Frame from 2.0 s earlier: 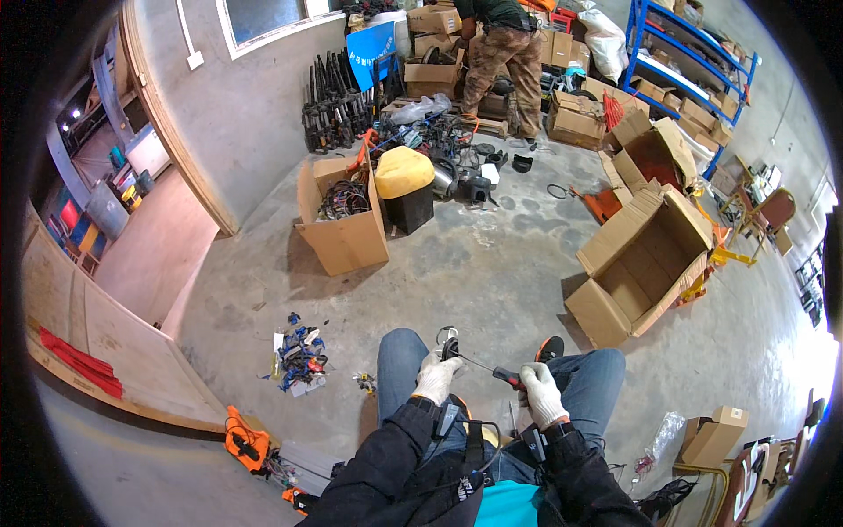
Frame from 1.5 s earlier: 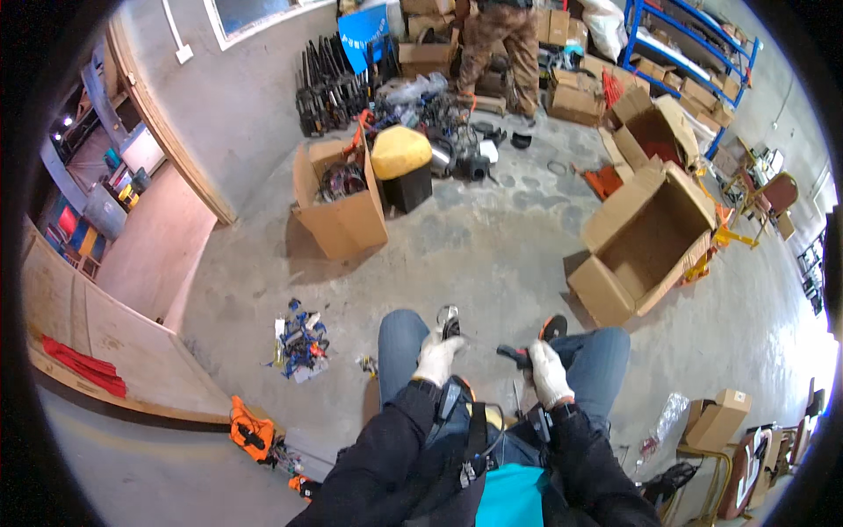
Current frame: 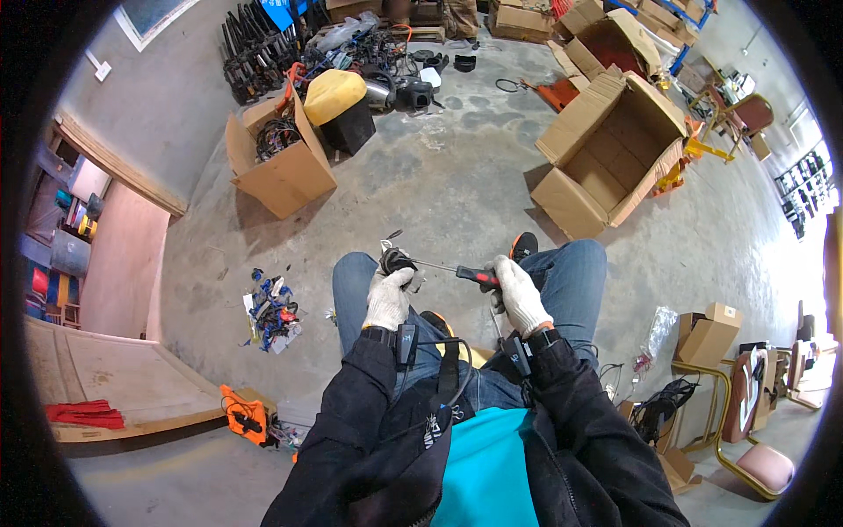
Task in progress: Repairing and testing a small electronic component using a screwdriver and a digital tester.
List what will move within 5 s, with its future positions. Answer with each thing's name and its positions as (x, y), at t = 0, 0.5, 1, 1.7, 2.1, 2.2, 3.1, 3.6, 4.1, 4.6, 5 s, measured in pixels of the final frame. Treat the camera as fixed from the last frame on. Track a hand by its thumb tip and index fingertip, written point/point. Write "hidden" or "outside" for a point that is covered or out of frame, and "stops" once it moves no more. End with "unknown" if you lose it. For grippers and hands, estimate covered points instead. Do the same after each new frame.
red and black screwdriver: (462, 271) (457, 276) (458, 275) (457, 273) (475, 273) (470, 272) (467, 272) (468, 272) (483, 255) (478, 267) (470, 267)
black oval electronic component with wire: (395, 261) (386, 266) (391, 262) (389, 260) (406, 260) (402, 261) (398, 262) (399, 261) (404, 260) (432, 271) (439, 275)
left hand: (408, 271)/(398, 253) (412, 273)/(408, 279) (399, 270)/(394, 257) (399, 269)/(392, 253) (424, 275)/(420, 269) (416, 269)/(412, 259) (410, 271)/(401, 253) (411, 272)/(403, 253) (415, 273)/(409, 255) (440, 284)/(441, 263) (446, 288)/(449, 268)
right hand: (490, 271)/(488, 269) (488, 267)/(486, 279) (480, 270)/(479, 279) (479, 271)/(480, 267) (508, 265)/(499, 272) (503, 266)/(496, 265) (492, 271)/(493, 264) (499, 264)/(493, 268) (507, 263)/(501, 265) (466, 275)/(467, 283) (460, 278)/(461, 286)

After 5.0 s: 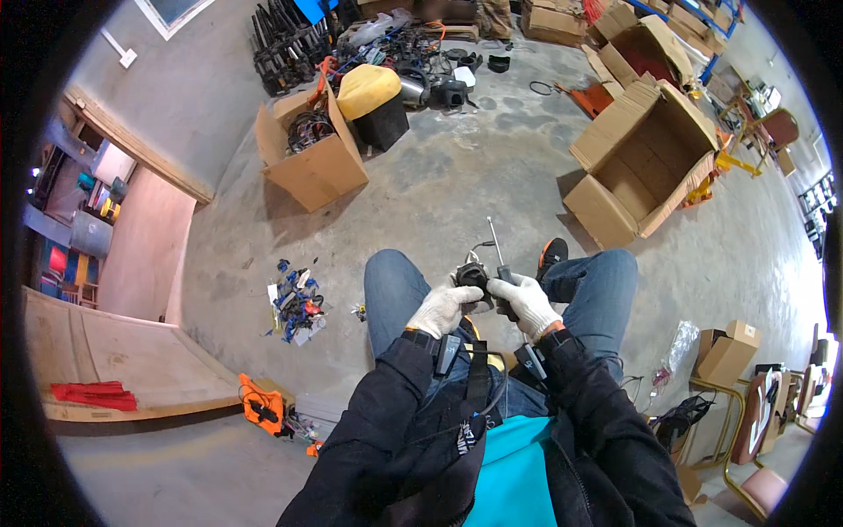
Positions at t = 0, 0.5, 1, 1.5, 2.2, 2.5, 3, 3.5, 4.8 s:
red and black screwdriver: (503, 271) (506, 277) (520, 270) (529, 265) (501, 277) (501, 277) (508, 275) (519, 265) (512, 275)
black oval electronic component with wire: (472, 278) (476, 283) (448, 264) (451, 268) (462, 271) (461, 270) (445, 264) (435, 262) (429, 259)
left hand: (478, 291)/(482, 271) (484, 294)/(484, 277) (457, 266)/(452, 259) (451, 259)/(457, 259) (462, 265)/(470, 268) (472, 279)/(475, 265) (456, 265)/(455, 250) (457, 271)/(444, 250) (452, 270)/(440, 251)
right hand: (493, 282)/(492, 290) (497, 290)/(499, 298) (505, 282)/(507, 284) (512, 275)/(514, 277) (489, 294)/(490, 291) (488, 296)/(488, 290) (502, 287)/(501, 283) (531, 282)/(530, 270) (536, 272)/(539, 272)

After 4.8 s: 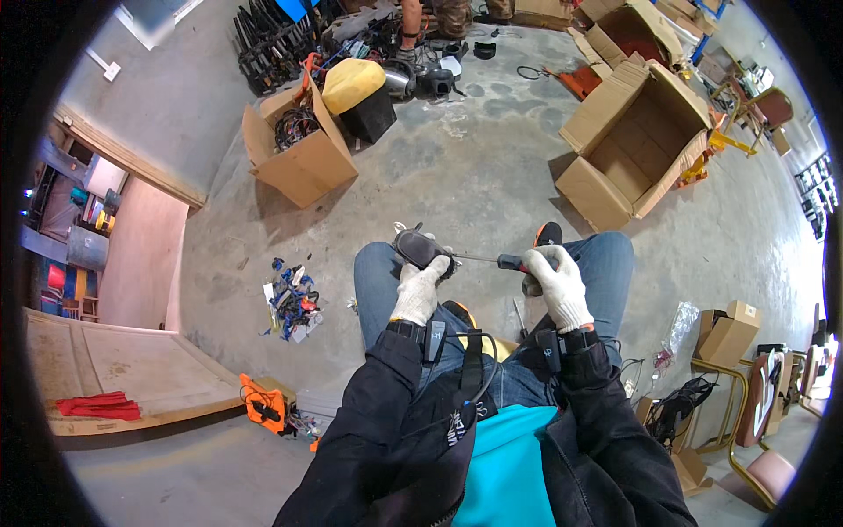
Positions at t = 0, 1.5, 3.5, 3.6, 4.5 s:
black oval electronic component with wire: (420, 249) (438, 252) (444, 243) stops
left hand: (444, 258)/(431, 240) (453, 269)/(444, 268) (457, 261)/(450, 259) (457, 259)/(448, 258) (464, 255)/(456, 254)
right hand: (528, 257)/(532, 256) (533, 257)/(533, 260) (536, 250)/(531, 255) (535, 252)/(532, 246) (545, 248)/(537, 254)

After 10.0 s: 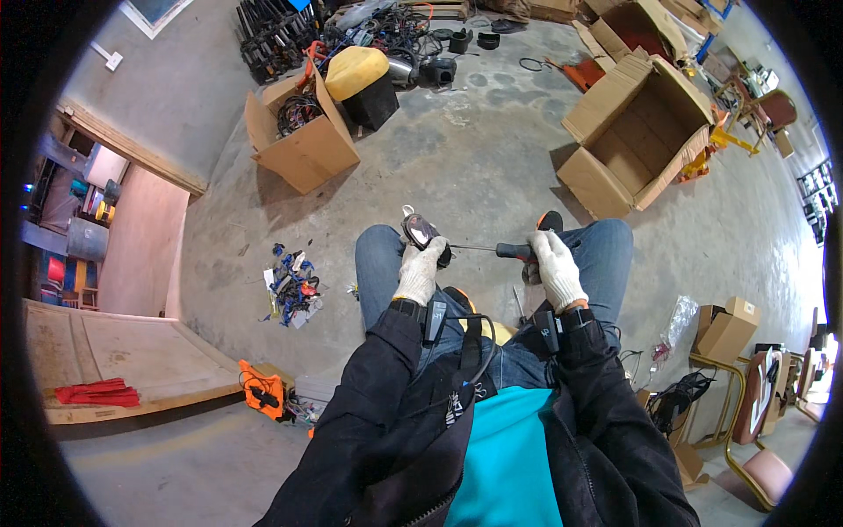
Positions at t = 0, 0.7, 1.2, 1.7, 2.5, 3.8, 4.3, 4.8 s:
red and black screwdriver: (502, 249) (504, 247) (502, 248) (506, 245) (503, 247) (501, 226) (504, 231) (516, 243)
black oval electronic component with wire: (423, 233) (424, 233) (421, 235) (422, 237) (426, 240) (436, 242) (442, 243) (449, 244)
left hand: (440, 241)/(433, 235) (441, 242)/(434, 236) (439, 240)/(433, 234) (436, 238)/(431, 231) (441, 242)/(442, 242) (424, 226)/(439, 230) (423, 226)/(446, 229) (454, 244)/(457, 237)
right hand: (529, 241)/(529, 238) (531, 239)/(531, 234) (531, 241)/(530, 234) (536, 238)/(534, 235) (534, 238)/(531, 237) (527, 237)/(513, 236) (518, 249)/(505, 243) (502, 263)/(508, 263)

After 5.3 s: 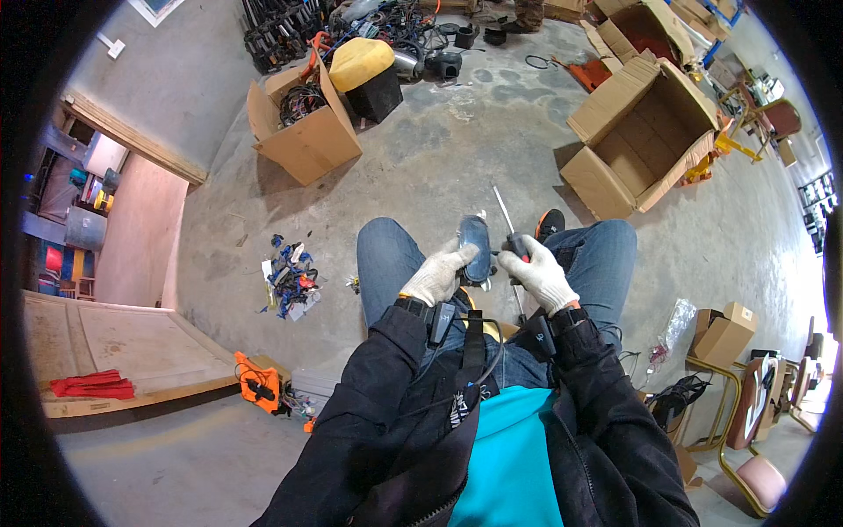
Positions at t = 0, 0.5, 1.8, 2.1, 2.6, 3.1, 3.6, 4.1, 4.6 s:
red and black screwdriver: (514, 238) (531, 236) (523, 239) (512, 248) (504, 244) (502, 243) (501, 242) (519, 236) (510, 239)
black oval electronic component with wire: (474, 249) (487, 274) (475, 242) (467, 246) (448, 238) (438, 235) (437, 236) (481, 252) (485, 257)
left hand: (474, 244)/(482, 238) (493, 264)/(499, 265) (467, 234)/(460, 220) (458, 234)/(457, 214) (461, 236)/(454, 219) (449, 232)/(440, 218) (450, 232)/(442, 218) (489, 261)/(493, 234) (494, 266)/(501, 240)
right hand: (502, 256)/(507, 251) (514, 245)/(517, 250) (505, 253)/(510, 255) (496, 264)/(501, 262) (516, 254)/(512, 243) (528, 250)/(519, 241) (529, 247)/(519, 239) (504, 249)/(509, 254) (502, 249)/(504, 253)

